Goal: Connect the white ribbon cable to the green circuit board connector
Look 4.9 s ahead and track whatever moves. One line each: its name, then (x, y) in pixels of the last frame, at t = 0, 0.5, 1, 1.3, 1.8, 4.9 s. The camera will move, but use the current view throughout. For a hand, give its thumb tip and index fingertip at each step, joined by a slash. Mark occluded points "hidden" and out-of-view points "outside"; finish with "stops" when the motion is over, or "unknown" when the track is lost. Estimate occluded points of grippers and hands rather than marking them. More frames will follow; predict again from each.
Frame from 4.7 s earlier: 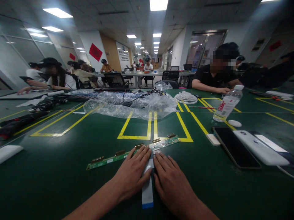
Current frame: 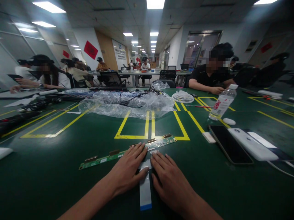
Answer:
long green circuit board: (130, 152) (131, 152) (133, 153) (133, 153) (133, 153) (58, 152)
white ribbon cable with blue tip: (145, 182) (145, 183) (144, 183) (147, 183) (148, 183) (86, 154)
right hand: (152, 174)/(148, 158) (151, 176)/(147, 158) (151, 175)/(147, 157) (153, 172)/(147, 156) (154, 172)/(148, 155) (169, 157)/(161, 158)

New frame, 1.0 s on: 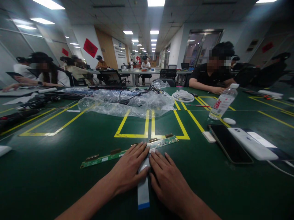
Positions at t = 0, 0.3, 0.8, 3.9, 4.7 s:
long green circuit board: (132, 152) (132, 152) (132, 152) (57, 150) (57, 150)
white ribbon cable with blue tip: (143, 182) (147, 182) (148, 182) (85, 153) (151, 173)
right hand: (151, 174)/(147, 156) (153, 171)/(147, 155) (153, 170)/(147, 154) (169, 156)/(161, 156) (161, 165)/(154, 152)

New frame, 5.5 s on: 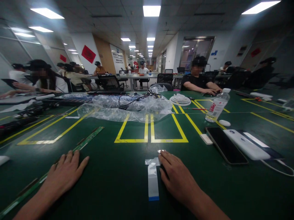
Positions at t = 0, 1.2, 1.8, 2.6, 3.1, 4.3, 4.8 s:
long green circuit board: (67, 156) hidden (142, 149) (141, 150) (141, 149) hidden (59, 156)
right hand: (161, 170)/(157, 155) (158, 172)/(154, 155) (156, 170)/(154, 155) (162, 167)/(154, 154) (161, 165)/(154, 154) (169, 155)/(163, 153) (168, 156)/(163, 153)

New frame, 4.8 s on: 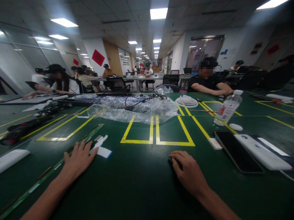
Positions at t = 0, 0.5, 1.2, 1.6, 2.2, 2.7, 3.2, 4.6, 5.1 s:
long green circuit board: (70, 154) (70, 154) (70, 154) (78, 153) (143, 151) (147, 151) stops
white ribbon cable with blue tip: hidden (144, 171) (158, 174) (158, 175) (156, 179) (158, 179) (159, 180) (163, 180) (163, 180)
right hand: (173, 159)/(168, 156) (172, 161)/(165, 156) (168, 169)/(164, 156) (167, 170)/(163, 155) (166, 173)/(159, 158) (166, 171)/(161, 156) (166, 170)/(161, 156) (165, 167)/(162, 155) (165, 168)/(162, 155)

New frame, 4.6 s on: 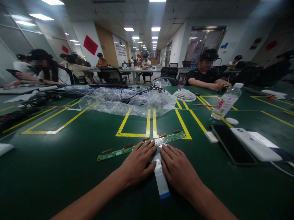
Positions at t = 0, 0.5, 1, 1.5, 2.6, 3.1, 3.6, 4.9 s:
long green circuit board: (143, 145) (144, 145) (143, 146) (143, 146) (141, 147) (73, 148) hidden (57, 145)
white ribbon cable with blue tip: (160, 173) (160, 173) (159, 173) (159, 172) (161, 171) (96, 143) hidden (157, 168)
left hand: (157, 163)/(159, 146) (157, 163)/(159, 146) (157, 163)/(160, 146) (156, 163)/(160, 146) (155, 160)/(156, 146) (89, 146)/(85, 139) unknown
right hand: (162, 161)/(159, 148) (162, 161)/(159, 148) (162, 162)/(158, 149) (162, 161)/(159, 148) (168, 156)/(160, 145) (168, 156)/(162, 147) (168, 156)/(162, 148) (168, 159)/(161, 147)

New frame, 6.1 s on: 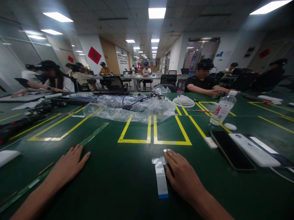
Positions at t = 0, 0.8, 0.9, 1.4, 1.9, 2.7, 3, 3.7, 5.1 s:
long green circuit board: hidden (143, 145) (148, 145) (150, 146) stops

